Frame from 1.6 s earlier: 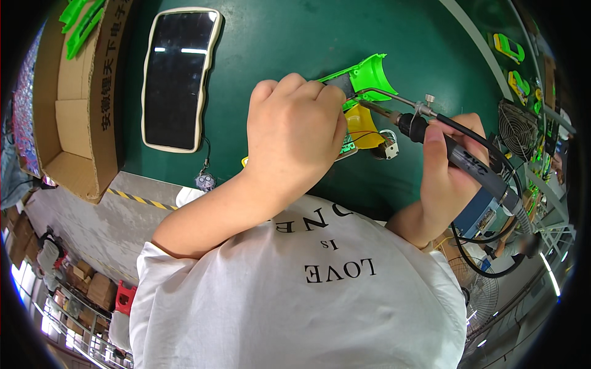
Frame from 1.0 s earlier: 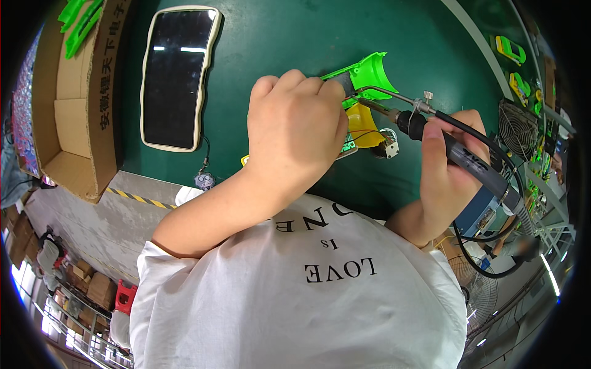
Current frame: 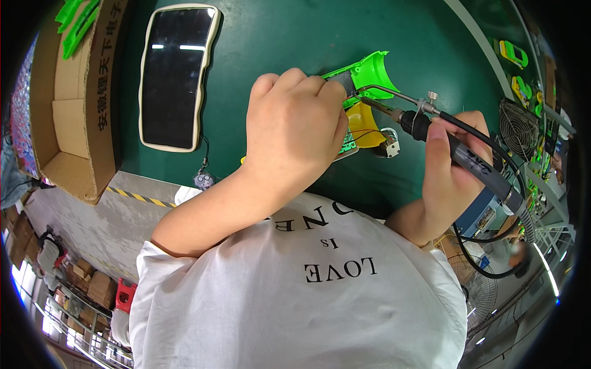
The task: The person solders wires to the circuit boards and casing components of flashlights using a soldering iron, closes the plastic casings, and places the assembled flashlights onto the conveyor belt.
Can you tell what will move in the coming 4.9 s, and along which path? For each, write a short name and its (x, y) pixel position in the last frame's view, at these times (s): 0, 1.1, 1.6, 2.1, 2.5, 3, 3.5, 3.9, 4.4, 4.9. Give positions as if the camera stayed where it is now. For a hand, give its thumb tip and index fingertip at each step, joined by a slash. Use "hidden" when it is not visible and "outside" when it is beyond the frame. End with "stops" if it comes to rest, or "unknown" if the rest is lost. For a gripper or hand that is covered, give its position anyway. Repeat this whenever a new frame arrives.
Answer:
soldering iron with solder feeder: (442, 141) (442, 141) (445, 141) (445, 137) (460, 141) (469, 137) (467, 141) (477, 158) (469, 174) (448, 183)
green casing half with solar panel: hidden hidden (347, 80) (349, 79) (343, 81) (339, 82) (335, 85) (332, 96) (335, 135) (306, 148)
yellow flashlight body with circuit board: (353, 135) (353, 135) (353, 135) (353, 135) (353, 135) (353, 135) (353, 135) (353, 135) (325, 160) (330, 118)
right hand: (429, 122)/(441, 125) (427, 121)/(440, 124) (430, 122)/(442, 125) (432, 122)/(443, 121) (449, 125)/(456, 125) (469, 125)/(472, 123) (465, 127)/(467, 123) (480, 148)/(480, 144) (474, 167)/(474, 162) (446, 174)/(452, 171)

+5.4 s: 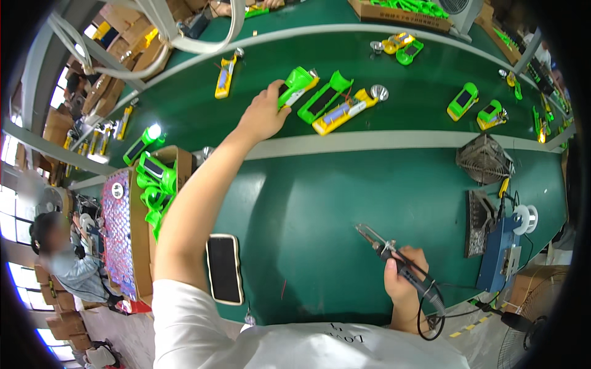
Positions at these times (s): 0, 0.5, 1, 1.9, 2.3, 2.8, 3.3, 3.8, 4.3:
soldering iron with solder feeder: (403, 268) (408, 266) (405, 264) (407, 267) (390, 269) (403, 270) (377, 280) stops
yellow flashlight body with circuit board: (298, 95) (292, 112) (292, 112) (292, 112) hidden hidden hidden hidden hidden
yellow flashlight body with circuit board: (224, 77) (224, 77) (226, 83) (320, 261) (336, 256) (335, 245) (329, 249) stops
left hand: (286, 109)/(279, 84) (265, 77)/(248, 63) (226, 91)/(212, 87) (288, 293)/(283, 271) (305, 289)/(299, 276) (305, 271)/(300, 270) (300, 271)/(297, 271) (296, 269)/(294, 266) (297, 268)/(294, 266)
right hand: (387, 261)/(398, 256) (395, 264)/(406, 258) (390, 259)/(397, 250) (398, 261)/(404, 253) (384, 262)/(391, 254) (406, 263)/(399, 257) (365, 274)/(370, 269) (360, 274)/(364, 269) (359, 275)/(364, 270)

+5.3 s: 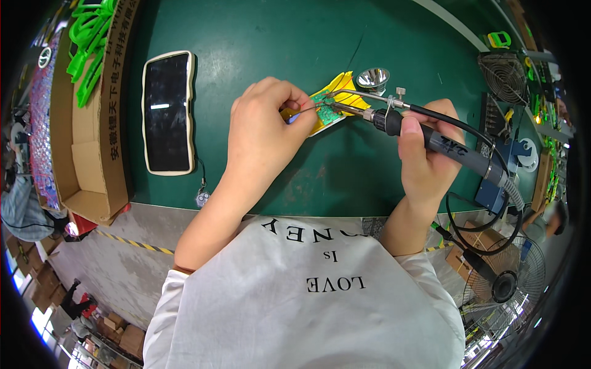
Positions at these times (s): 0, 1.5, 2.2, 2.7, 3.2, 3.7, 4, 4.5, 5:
soldering iron with solder feeder: (422, 135) (421, 149) (441, 157) (428, 154) (423, 152) (422, 151) (422, 151) (425, 155) (421, 152)
right hand: (401, 117)/(408, 119) (402, 134)/(412, 131) (439, 143)/(439, 138) (411, 140)/(421, 137) (406, 140)/(416, 135) stops

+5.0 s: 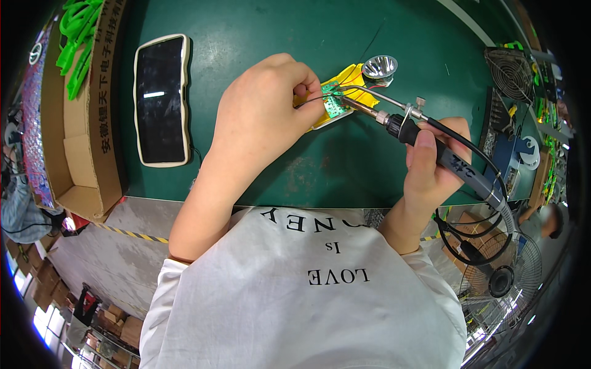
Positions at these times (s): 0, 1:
soldering iron with solder feeder: (431, 146) (447, 156)
left hand: (308, 98)/(307, 92) (305, 117)/(299, 104)
right hand: (415, 133)/(426, 128) (440, 139)/(444, 138)

